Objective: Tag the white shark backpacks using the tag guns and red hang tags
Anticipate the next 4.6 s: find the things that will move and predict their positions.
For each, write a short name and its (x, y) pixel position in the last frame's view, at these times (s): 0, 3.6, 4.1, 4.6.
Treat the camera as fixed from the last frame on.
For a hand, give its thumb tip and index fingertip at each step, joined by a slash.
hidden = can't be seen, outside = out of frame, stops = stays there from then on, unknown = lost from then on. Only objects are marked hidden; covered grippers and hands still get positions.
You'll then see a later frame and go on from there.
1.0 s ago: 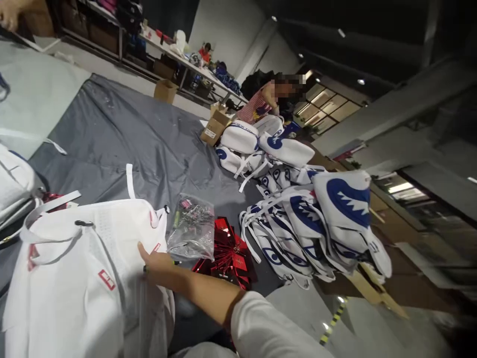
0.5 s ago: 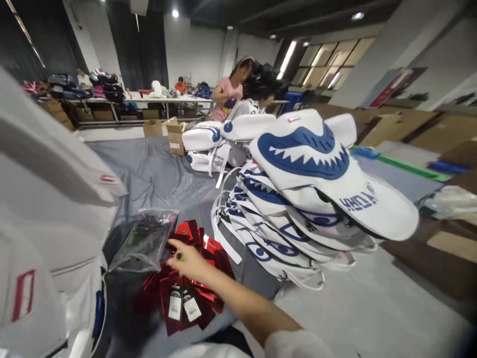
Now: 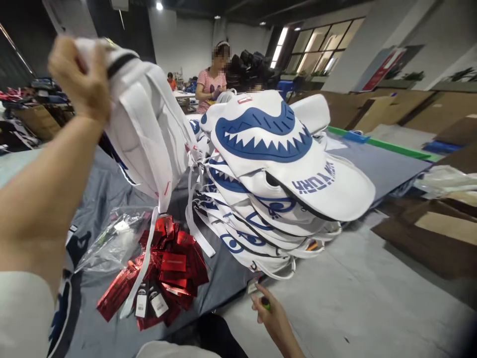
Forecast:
white shark backpack: (142, 124) (201, 235) (214, 239) (200, 220)
small green tagging tool: (264, 301) hidden (265, 293) (246, 254)
right hand: (253, 291)/(252, 283) (243, 232)/(235, 237) (248, 265)/(251, 264) (234, 239)/(239, 240)

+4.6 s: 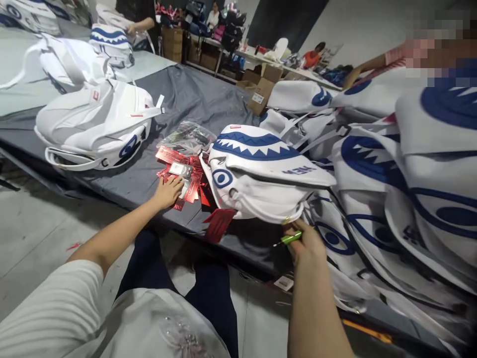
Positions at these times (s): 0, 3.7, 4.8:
small green tagging tool: (291, 238) hidden (212, 168)
left hand: (180, 194)/(186, 186) (206, 152)/(202, 153) (164, 134)/(167, 138)

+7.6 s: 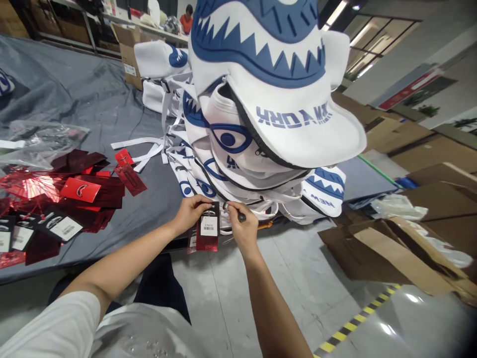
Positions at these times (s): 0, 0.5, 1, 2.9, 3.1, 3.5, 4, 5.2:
red hang tag set: (208, 227) (206, 227) (206, 234) (200, 242) stops
left hand: (211, 205)/(212, 204) (224, 208)/(220, 208) (220, 214)/(224, 215) (221, 218)/(223, 215) (222, 218)/(224, 214) stops
right hand: (231, 206)/(226, 204) (227, 210)/(224, 211) (227, 215)/(222, 218) (222, 212)/(229, 211) (223, 211)/(229, 211) stops

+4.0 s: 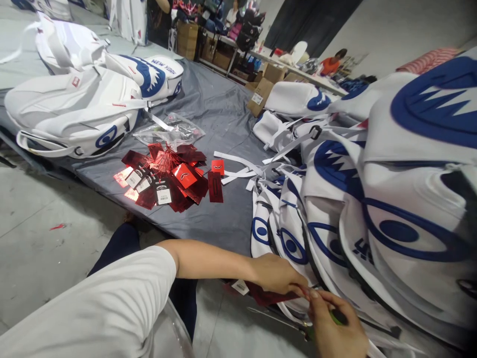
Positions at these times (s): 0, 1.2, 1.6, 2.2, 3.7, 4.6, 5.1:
small green tagging tool: (337, 315) (329, 311) (337, 321) (362, 313) (391, 329) outside outside
red hang tag set: (216, 181) (216, 181) (216, 176) (230, 194) (351, 286) (320, 298) (359, 317)
left hand: (305, 296)/(302, 293) (307, 295)/(304, 292) (236, 174)/(231, 173) (250, 180)/(249, 183) (369, 293)/(374, 303) (360, 290)/(354, 289) (389, 336)/(413, 351)
right hand: (310, 290)/(315, 294) (308, 286)/(314, 291) (322, 295)/(320, 291) (356, 297)/(350, 282) (399, 335)/(387, 305) outside/(466, 349) (460, 354)/(458, 357)

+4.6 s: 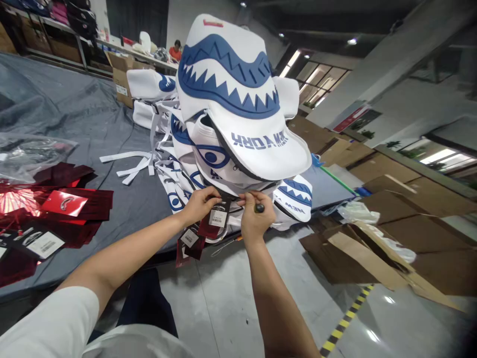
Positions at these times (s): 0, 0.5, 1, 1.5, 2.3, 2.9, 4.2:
small green tagging tool: (259, 208) (262, 207) (263, 213) (255, 212) (247, 215) (245, 215) (242, 216)
red hang tag set: (217, 219) (230, 213) (229, 217) (226, 218) (217, 223) stops
left hand: (220, 200)/(220, 201) (233, 213)/(241, 211) (239, 209)/(239, 210) (237, 208)/(238, 209) (226, 207)/(230, 207) (226, 207)/(229, 207) (227, 209)/(229, 212)
right hand: (249, 193)/(249, 195) (241, 200)/(244, 201) (240, 204)/(240, 195) (238, 204)/(237, 206) (234, 208)/(229, 210) stops

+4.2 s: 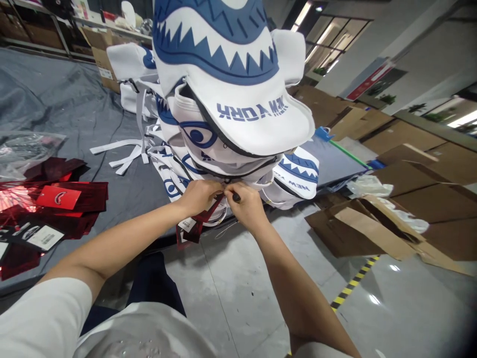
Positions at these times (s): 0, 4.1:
red hang tag set: (209, 208) (158, 211)
left hand: (220, 191)/(222, 194) outside
right hand: (228, 190)/(224, 195) outside/(4, 175)

